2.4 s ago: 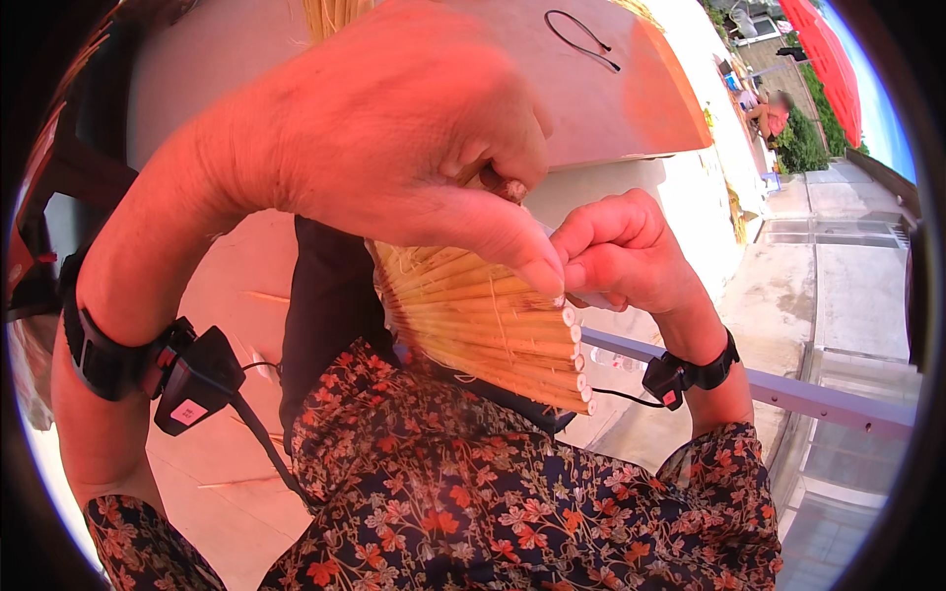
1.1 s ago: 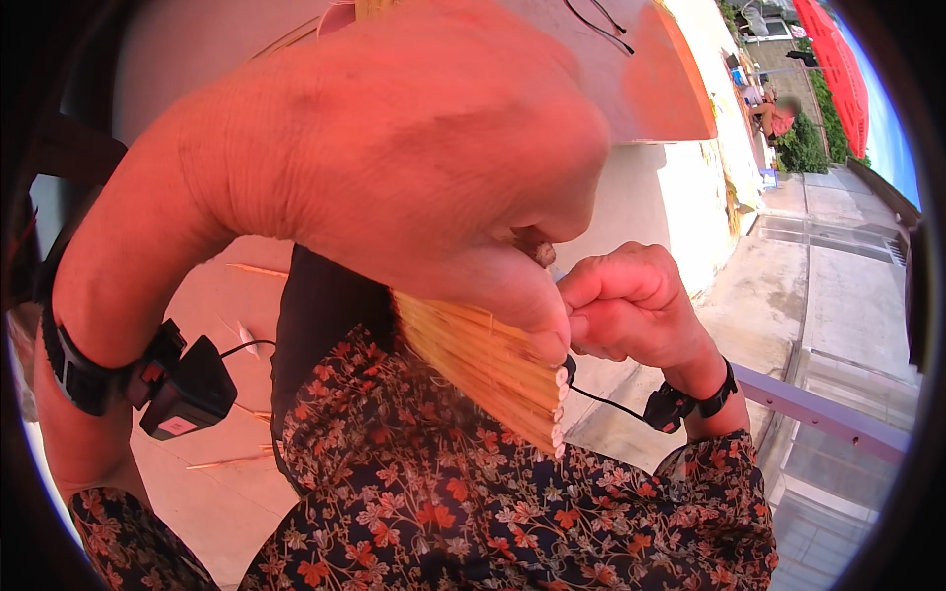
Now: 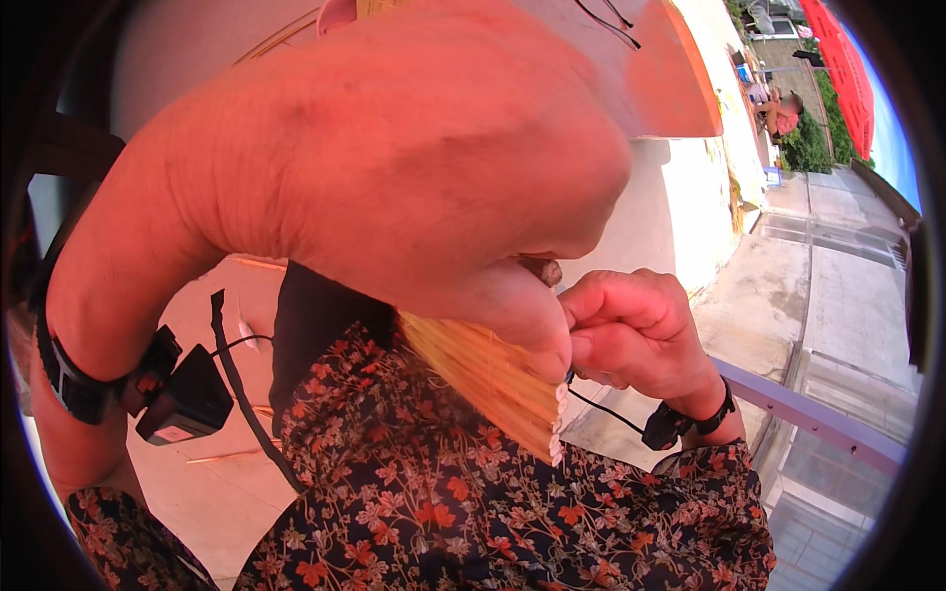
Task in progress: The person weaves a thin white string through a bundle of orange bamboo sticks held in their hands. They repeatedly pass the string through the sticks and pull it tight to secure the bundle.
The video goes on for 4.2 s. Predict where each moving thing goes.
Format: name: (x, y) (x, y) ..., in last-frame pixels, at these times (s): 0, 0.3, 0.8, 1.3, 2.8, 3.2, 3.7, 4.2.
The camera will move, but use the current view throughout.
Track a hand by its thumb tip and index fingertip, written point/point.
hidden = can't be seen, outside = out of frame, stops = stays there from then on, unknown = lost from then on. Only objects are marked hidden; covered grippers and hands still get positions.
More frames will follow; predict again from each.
stitched bamboo stick panel: hidden hidden hidden (455, 361) (508, 356) (452, 176) (462, 175) (456, 180)
white string with needle: hidden hidden hidden hidden (523, 312) (456, 283) (445, 287) (453, 287)
right hand: (564, 348)/(547, 337) (571, 356)/(547, 344) (561, 339)/(555, 340) (554, 336)/(543, 336) (582, 369)/(568, 361) (519, 378)/(497, 360) (517, 378)/(493, 362) (530, 375)/(498, 361)

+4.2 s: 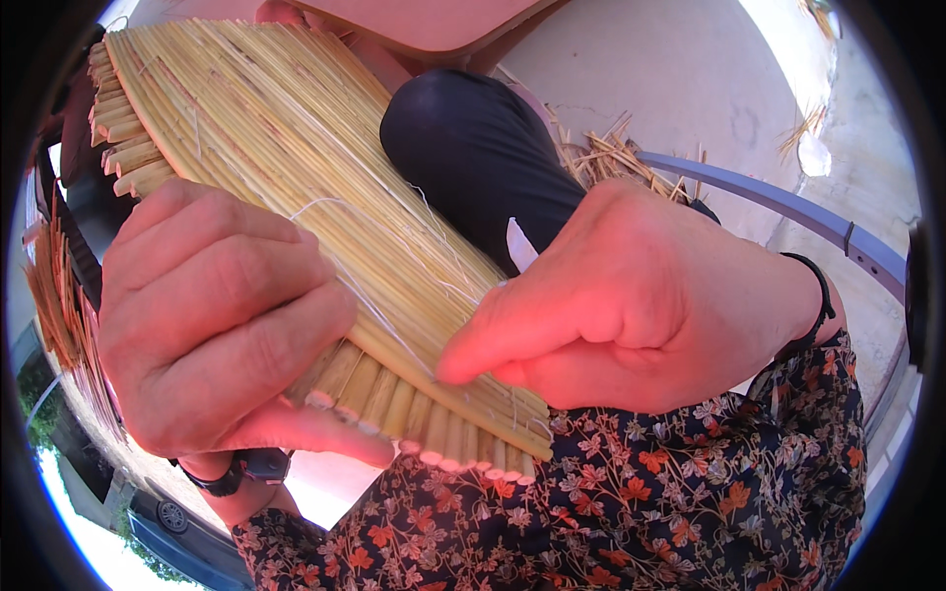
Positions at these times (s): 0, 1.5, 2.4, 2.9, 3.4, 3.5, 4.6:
stitched bamboo stick panel: (310, 192) (236, 225) (419, 384) (455, 340) (457, 337) (458, 337) (458, 348)
white string with needle: (377, 303) (267, 297) hidden hidden hidden hidden hidden
left hand: (375, 463)/(319, 287) (254, 454)/(218, 336) (426, 371)/(371, 268) (475, 320)/(421, 226) (478, 313)/(422, 224) stops
right hand: (524, 369)/(460, 371) (373, 412)/(336, 404) (538, 307)/(513, 314) (558, 295)/(553, 301) (566, 296)/(558, 301) (570, 296)/(558, 303) (564, 311)/(557, 315)

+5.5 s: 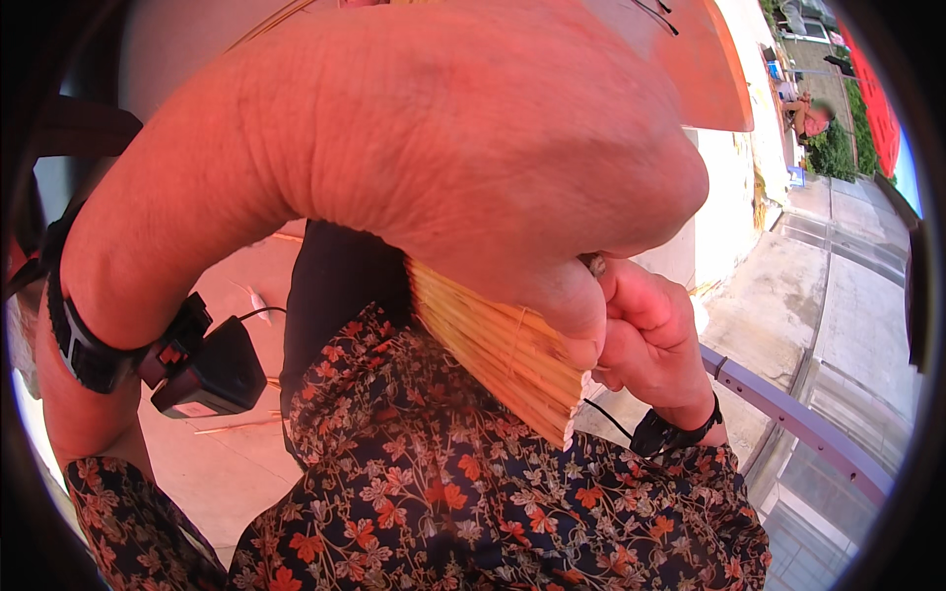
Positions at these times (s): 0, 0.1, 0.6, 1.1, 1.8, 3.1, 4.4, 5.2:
left hand: (527, 301)/(534, 208) (527, 301)/(534, 208) (525, 303)/(526, 212) (528, 302)/(530, 209) (529, 305)/(527, 211) (531, 305)/(526, 210) (525, 314)/(513, 209) (490, 317)/(478, 212)
right hand: (569, 335)/(572, 329) (569, 335)/(571, 333) (571, 337)/(570, 340) (580, 339)/(566, 341) (570, 334)/(569, 324) (577, 338)/(574, 337) (560, 342)/(555, 335) (575, 314)/(560, 228)

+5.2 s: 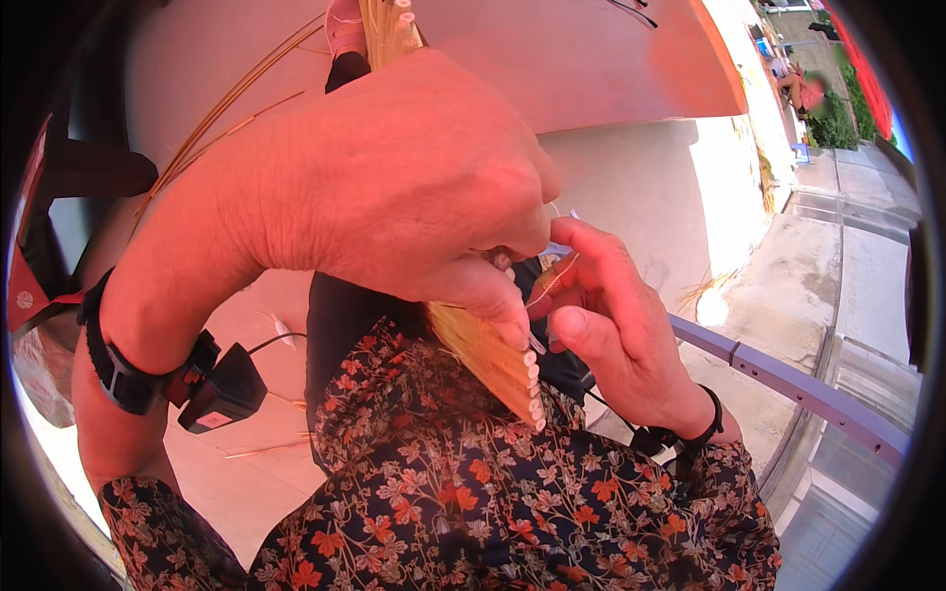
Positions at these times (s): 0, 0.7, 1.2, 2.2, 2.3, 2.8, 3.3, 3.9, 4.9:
stitched bamboo stick panel: (476, 343) (380, 377) (489, 472) (602, 219) (613, 216) (644, 207) (638, 198) (632, 204) (512, 169)
white string with needle: (553, 281) (327, 521) outside (572, 333) (577, 329) (558, 309) (571, 305) (552, 284) (506, 267)
left hand: (485, 319)/(465, 229) (390, 548)/(311, 487) outside (631, 371)/(608, 324) (634, 368)/(607, 320) (639, 355)/(612, 300) (639, 346)/(606, 294) (640, 352)/(600, 300) (569, 307)/(567, 289)
right hand: (564, 309)/(548, 234) (644, 302)/(625, 275) (591, 373)/(571, 340) (607, 341)/(620, 298) (606, 335)/(621, 298) (591, 313)/(613, 288) (611, 308)/(612, 292) (688, 267)/(680, 264) (600, 228)/(596, 235)

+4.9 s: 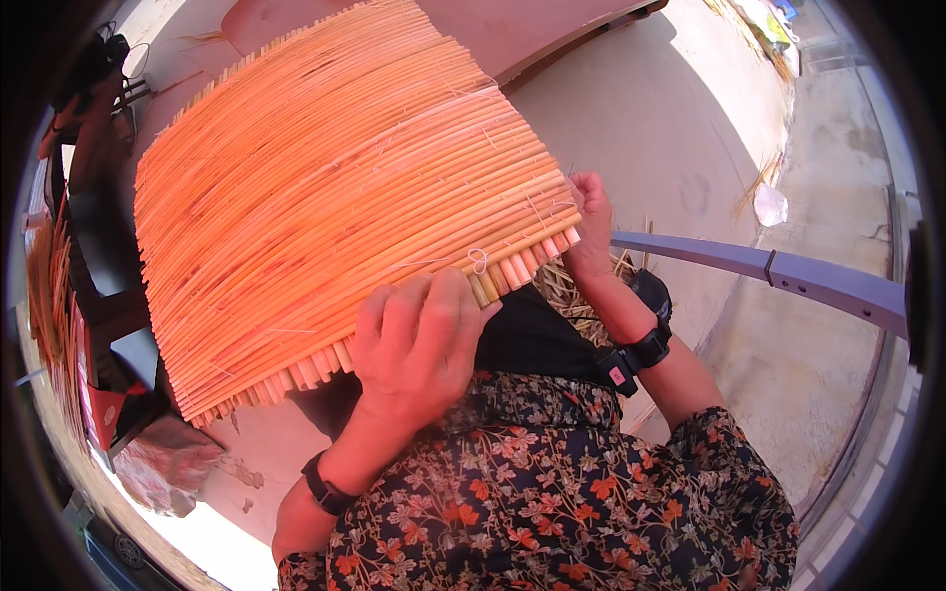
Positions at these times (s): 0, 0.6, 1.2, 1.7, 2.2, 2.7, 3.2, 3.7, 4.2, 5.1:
stitched bamboo stick panel: (340, 199) (357, 189) hidden hidden hidden hidden hidden hidden (29, 256) hidden
white string with needle: (473, 262) (441, 290) (295, 426) hidden (87, 510) (102, 511) (130, 542) (177, 561) (262, 423) (181, 547)
left hand: (483, 302)/(460, 286) (452, 283)/(446, 261) unknown
right hand: (561, 179)/(561, 188) (528, 227)/(525, 213) (498, 198)/(490, 195) unknown

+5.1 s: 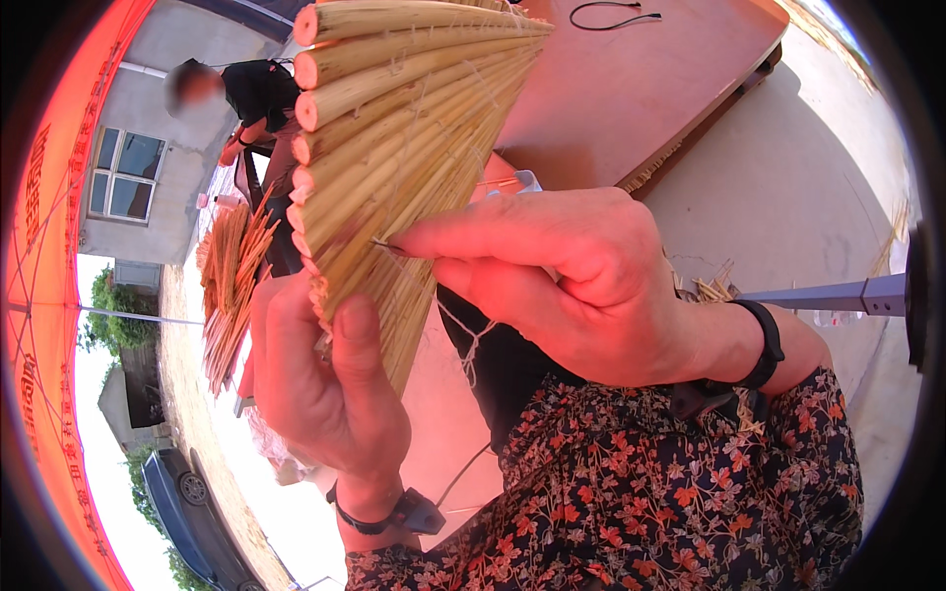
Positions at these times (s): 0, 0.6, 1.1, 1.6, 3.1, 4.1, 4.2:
stitched bamboo stick panel: (396, 155) (392, 158) (450, 158) (588, 257) (571, 266) stops
white string with needle: (461, 328) (459, 316) (490, 327) (580, 328) (586, 360) (611, 336) (613, 330)
left hand: (342, 296)/(330, 244) (346, 290)/(334, 266) (423, 311)/(384, 272) (593, 382)/(584, 329) (569, 375)/(580, 355) (593, 365)/(603, 339) (591, 364)/(599, 334)
right hand: (459, 256)/(414, 233) (452, 270)/(399, 241) (498, 288)/(466, 270) (660, 354)/(655, 352) (652, 383)/(639, 345) (666, 331)/(640, 297) (667, 336)/(646, 296)

